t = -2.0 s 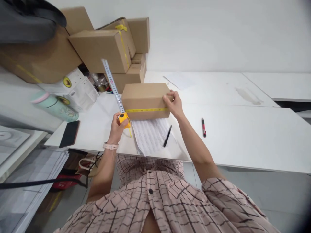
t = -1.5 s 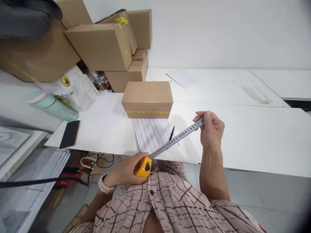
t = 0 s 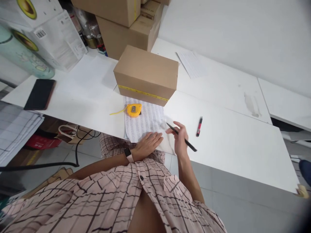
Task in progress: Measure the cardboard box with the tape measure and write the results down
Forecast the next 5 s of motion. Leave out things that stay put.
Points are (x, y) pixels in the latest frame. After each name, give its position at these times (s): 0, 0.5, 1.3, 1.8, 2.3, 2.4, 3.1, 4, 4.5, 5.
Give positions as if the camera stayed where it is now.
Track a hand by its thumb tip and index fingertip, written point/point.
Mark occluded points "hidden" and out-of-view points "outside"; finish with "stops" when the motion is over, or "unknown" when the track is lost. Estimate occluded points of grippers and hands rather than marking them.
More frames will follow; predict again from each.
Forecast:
black pen: (182, 137) (176, 127) (175, 130) (175, 130) (175, 130) (175, 130) (176, 130) (176, 129) (180, 131) (163, 128)
left hand: (154, 145)/(162, 139) (155, 145)/(165, 139) (155, 145)/(164, 138) (155, 145)/(165, 138) (155, 144)/(163, 138) (155, 144)/(163, 138) (156, 144)/(163, 137) (156, 144)/(162, 138) (156, 146)/(163, 138) (136, 117)/(137, 105)
right hand: (181, 128)/(173, 126) (164, 126)/(165, 130) (163, 127)/(167, 132) (163, 127)/(167, 132) (164, 127)/(167, 132) (164, 127)/(167, 132) (165, 127)/(168, 132) (165, 126)/(168, 131) (168, 125)/(169, 130) (172, 126)/(168, 118)

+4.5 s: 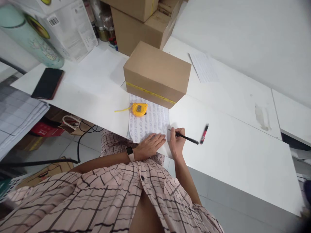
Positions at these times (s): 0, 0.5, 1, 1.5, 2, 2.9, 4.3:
yellow tape measure: (139, 109) (140, 109) (154, 107) (118, 40) (113, 41) (135, 101) (117, 86)
black pen: (184, 137) (167, 131) (168, 136) stops
left hand: (157, 147)/(165, 141) (140, 116)/(143, 104) (153, 106)/(158, 96) unknown
right hand: (172, 128)/(173, 133) (176, 129)/(173, 121) (167, 106)/(165, 107) (191, 68)/(193, 76) (187, 73)/(189, 77) (199, 51)/(193, 61) (208, 47)/(193, 57)

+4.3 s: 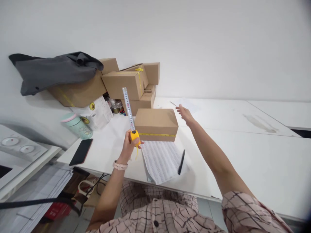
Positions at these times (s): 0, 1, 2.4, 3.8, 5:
yellow tape measure: (135, 137) (161, 153) (128, 139) (160, 170) (147, 148)
black pen: (182, 162) (182, 162) (182, 162) (182, 162) (199, 172)
left hand: (143, 138)/(139, 131) (165, 155)/(164, 146) (128, 137)/(128, 133) (165, 180)/(162, 160) (177, 192)/(181, 177)
right hand: (178, 102)/(174, 107) (167, 103)/(166, 109) (171, 111)/(174, 111) (175, 152)/(170, 155) (210, 171)/(203, 172)

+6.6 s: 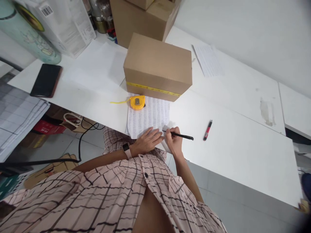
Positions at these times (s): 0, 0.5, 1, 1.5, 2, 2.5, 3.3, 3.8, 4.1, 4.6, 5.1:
black pen: (179, 135) (180, 135) (180, 134) (180, 134) (180, 134) (180, 134) (180, 134) (181, 134) (180, 134) (181, 134) (179, 128)
left hand: (157, 143)/(163, 137) (156, 143)/(163, 138) (156, 143)/(163, 137) (156, 143)/(163, 138) (156, 143)/(163, 138) (156, 143)/(163, 138) (155, 143)/(163, 138) (155, 144)/(163, 138) (155, 143)/(162, 138) (155, 143)/(163, 138) (149, 128)/(153, 120)
right hand: (168, 129)/(169, 134) (168, 129)/(170, 134) (169, 129)/(171, 134) (169, 129)/(171, 134) (169, 129)/(171, 134) (170, 129)/(172, 134) (169, 129)/(171, 134) (170, 129)/(172, 134) (170, 128)/(172, 133) (170, 128)/(172, 134) (184, 126)/(180, 119)

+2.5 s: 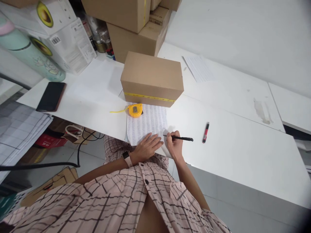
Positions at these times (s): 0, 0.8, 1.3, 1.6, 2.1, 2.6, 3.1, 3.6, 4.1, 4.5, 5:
yellow tape measure: (136, 110) (136, 110) (136, 110) (136, 110) (136, 110) (136, 110) (147, 117) (141, 85) (102, 58) (108, 60) (108, 66)
left hand: (156, 149)/(162, 143) (156, 149)/(162, 143) (155, 149)/(162, 143) (155, 149)/(162, 143) (155, 149)/(162, 143) (148, 134)/(151, 126) (149, 122)/(149, 111) (142, 84)/(142, 75) unknown
right hand: (168, 133)/(171, 138) (168, 133)/(170, 138) (168, 133)/(170, 138) (168, 133)/(171, 138) (168, 133)/(171, 138) (182, 130)/(178, 123) (174, 122)/(169, 119) (177, 82)/(177, 88) (180, 71)/(183, 72) (176, 71)/(176, 80) (186, 59)/(184, 67)

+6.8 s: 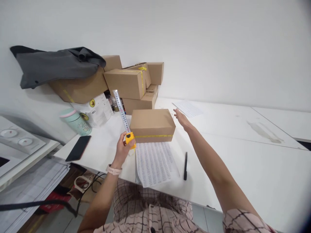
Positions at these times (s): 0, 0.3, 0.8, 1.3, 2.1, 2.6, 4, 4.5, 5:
small cardboard box with yellow tape: (152, 125) (153, 124) (152, 120) (150, 119) (151, 120) (157, 129) (164, 124) stops
yellow tape measure: (129, 140) (128, 129) (139, 133) (154, 151) (134, 152) (129, 139) (154, 183) (149, 118) (162, 117)
printed paper sheets: (155, 163) (155, 163) (155, 163) (155, 163) (155, 163) (155, 163) (155, 163) (161, 156) (167, 162)
left hand: (137, 139)/(132, 133) (130, 127)/(128, 124) (144, 133)/(140, 128) (158, 148)/(157, 145) (136, 152)/(135, 141) (127, 134)/(131, 134) (155, 197)/(159, 169) (154, 127)/(150, 112) (165, 121)/(163, 112)
right hand: (176, 108)/(172, 109) (169, 113)/(167, 115) (162, 104)/(162, 110) (159, 101)/(160, 110) (160, 103)/(161, 110) (175, 121)/(180, 118) (187, 160)/(185, 162) (157, 175)/(155, 165) (182, 172)/(180, 167)

